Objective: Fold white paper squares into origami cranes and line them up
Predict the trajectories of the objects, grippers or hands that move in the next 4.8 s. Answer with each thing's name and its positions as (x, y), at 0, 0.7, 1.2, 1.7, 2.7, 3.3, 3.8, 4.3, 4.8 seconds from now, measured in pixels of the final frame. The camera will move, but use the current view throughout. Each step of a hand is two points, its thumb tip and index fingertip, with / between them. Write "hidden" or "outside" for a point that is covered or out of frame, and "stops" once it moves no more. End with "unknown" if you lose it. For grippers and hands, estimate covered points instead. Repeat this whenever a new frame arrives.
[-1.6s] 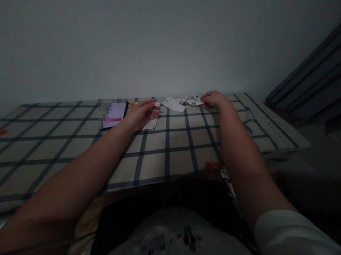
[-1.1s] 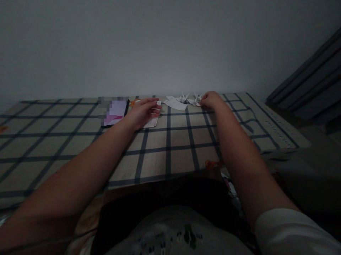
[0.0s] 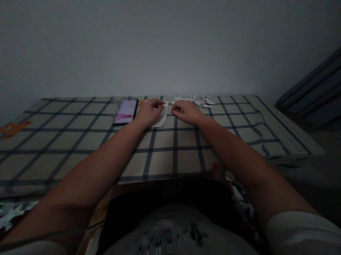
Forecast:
printed white paper sheet: (160, 115) (156, 111) (157, 109) (156, 103) (151, 107) (157, 103) (151, 107) (161, 103) (160, 104)
left hand: (164, 107)/(165, 105) (155, 103)/(158, 98) (152, 98)/(157, 93) (158, 105)/(161, 105) (157, 113)/(152, 106) (157, 113)/(152, 106) unknown
right hand: (173, 113)/(172, 113) (155, 121)/(157, 121) (158, 113)/(159, 115) (162, 100)/(163, 104) (154, 104)/(157, 105) (165, 104)/(163, 104) (152, 108)/(155, 109) (167, 99)/(169, 105) (168, 100)/(170, 106)

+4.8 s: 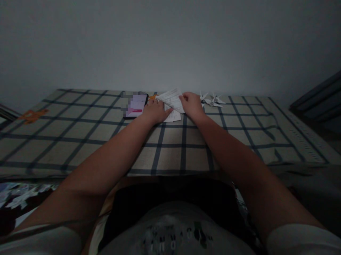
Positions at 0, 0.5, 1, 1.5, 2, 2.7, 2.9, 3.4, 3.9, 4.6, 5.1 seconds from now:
printed white paper sheet: (173, 100) (174, 99) (175, 100) (174, 98) (174, 99) (175, 97) (175, 97) (176, 98) (182, 94) (177, 93) (168, 99)
right hand: (179, 96)/(181, 102) (183, 97)/(182, 101) (185, 97)/(184, 101) (183, 96)/(182, 100) (184, 96)/(182, 100) (186, 94)/(184, 98) (186, 94)/(184, 98) (188, 94)/(186, 98) (193, 91)/(191, 97) (182, 87)/(182, 93) (172, 104)/(173, 105)

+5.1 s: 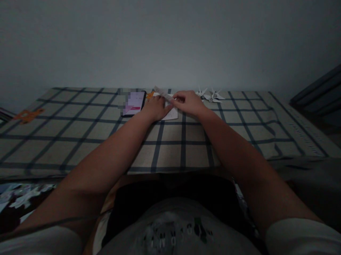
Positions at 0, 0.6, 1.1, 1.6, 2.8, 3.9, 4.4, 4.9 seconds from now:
printed white paper sheet: (166, 96) (170, 86) (171, 85) (172, 86) (176, 78) (162, 81) (166, 87) (172, 86)
right hand: (171, 101)/(171, 102) (177, 90)/(181, 97) (177, 88)/(180, 97) (176, 89)/(179, 98) (185, 80)/(185, 89) (179, 93)/(174, 90) (170, 111)/(170, 106) (181, 92)/(181, 98)

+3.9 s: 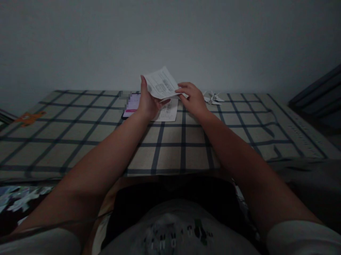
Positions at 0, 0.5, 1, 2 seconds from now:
printed white paper sheet: (162, 84) (166, 89) (172, 89) (172, 93)
left hand: (148, 75)/(167, 81) (165, 91)/(171, 88) (167, 85)/(173, 90) (174, 98)/(173, 96)
right hand: (179, 95)/(174, 93) (170, 113)/(170, 108) (180, 95)/(180, 100) (180, 96)/(182, 97)

